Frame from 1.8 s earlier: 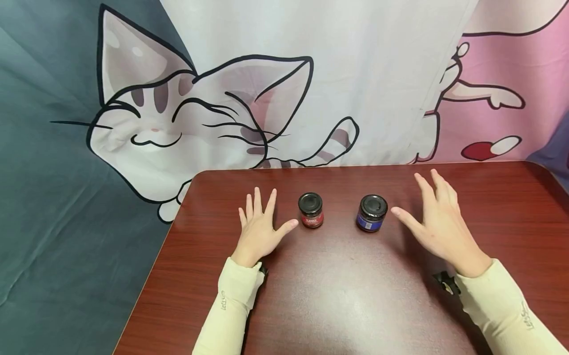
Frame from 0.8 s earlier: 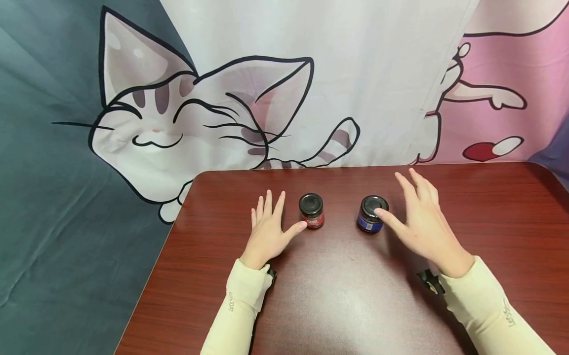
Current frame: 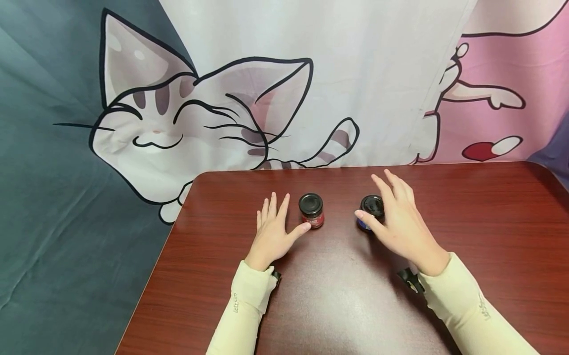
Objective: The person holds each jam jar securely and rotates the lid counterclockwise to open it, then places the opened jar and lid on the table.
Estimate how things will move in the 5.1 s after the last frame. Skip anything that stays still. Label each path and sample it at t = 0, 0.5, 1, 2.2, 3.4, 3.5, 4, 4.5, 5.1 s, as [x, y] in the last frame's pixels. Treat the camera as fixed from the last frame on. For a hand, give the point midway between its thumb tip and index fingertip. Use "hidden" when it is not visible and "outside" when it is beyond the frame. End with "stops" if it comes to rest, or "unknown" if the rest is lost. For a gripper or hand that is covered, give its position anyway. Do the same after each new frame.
right hand: [366, 195] [349, 198] [330, 199] [314, 202] [307, 201] [307, 201] [307, 202] [308, 201] [309, 198]

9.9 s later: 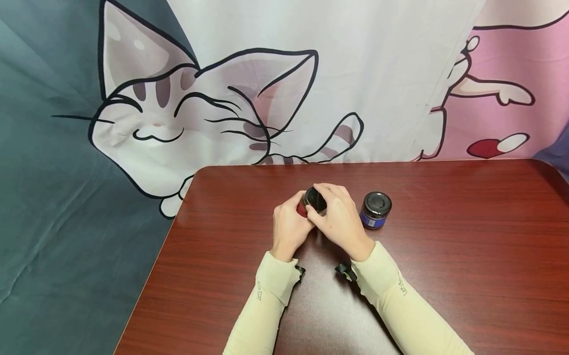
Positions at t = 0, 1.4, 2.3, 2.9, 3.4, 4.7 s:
small black jar lid with white underside: [316, 198] [318, 197] [323, 196] [325, 196] stops
right hand: [311, 197] [313, 194] [317, 193] [320, 192] [322, 190] [321, 195]

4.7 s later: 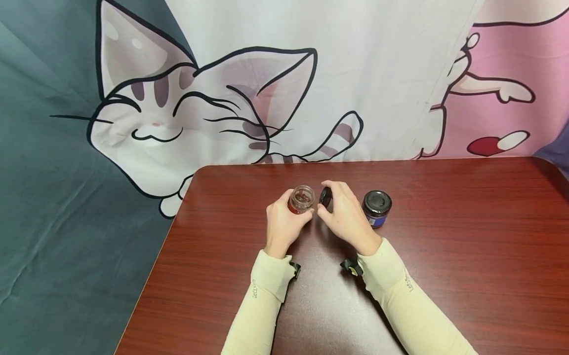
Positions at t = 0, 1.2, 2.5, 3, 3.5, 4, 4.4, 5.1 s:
small black jar lid with white underside: [326, 198] [325, 203] [323, 207] [323, 208] stops
right hand: [321, 194] [320, 200] [321, 203] [320, 205] [320, 207] [322, 208] stops

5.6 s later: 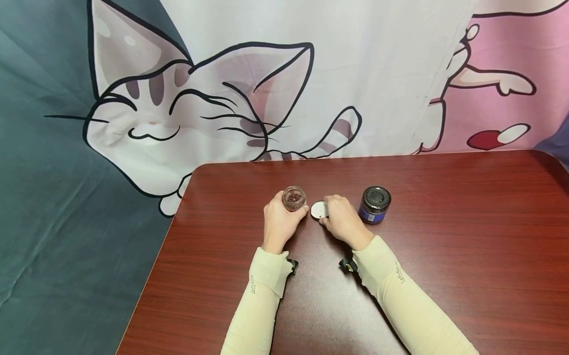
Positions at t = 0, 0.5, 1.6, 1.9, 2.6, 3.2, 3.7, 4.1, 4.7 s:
right hand: [322, 210] [322, 211] [322, 208] [322, 205] [320, 199] [328, 190] [336, 185] [343, 185] [353, 186]

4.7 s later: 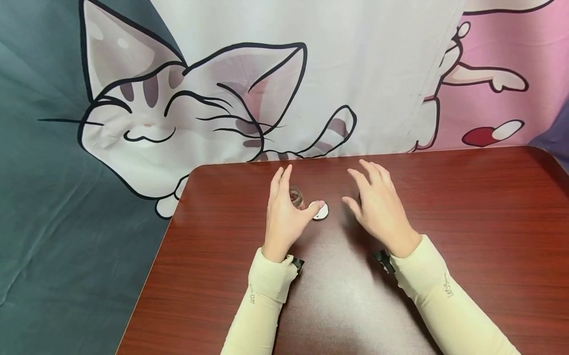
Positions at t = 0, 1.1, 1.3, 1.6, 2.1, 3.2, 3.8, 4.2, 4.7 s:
left hand: [305, 182] [337, 187] [342, 190] [347, 192] [353, 194] [362, 202] [365, 201] [369, 202] [371, 203]
right hand: [348, 184] [361, 184] [362, 186] [365, 186] [365, 188] [366, 190] [368, 190] [368, 190] [367, 194]

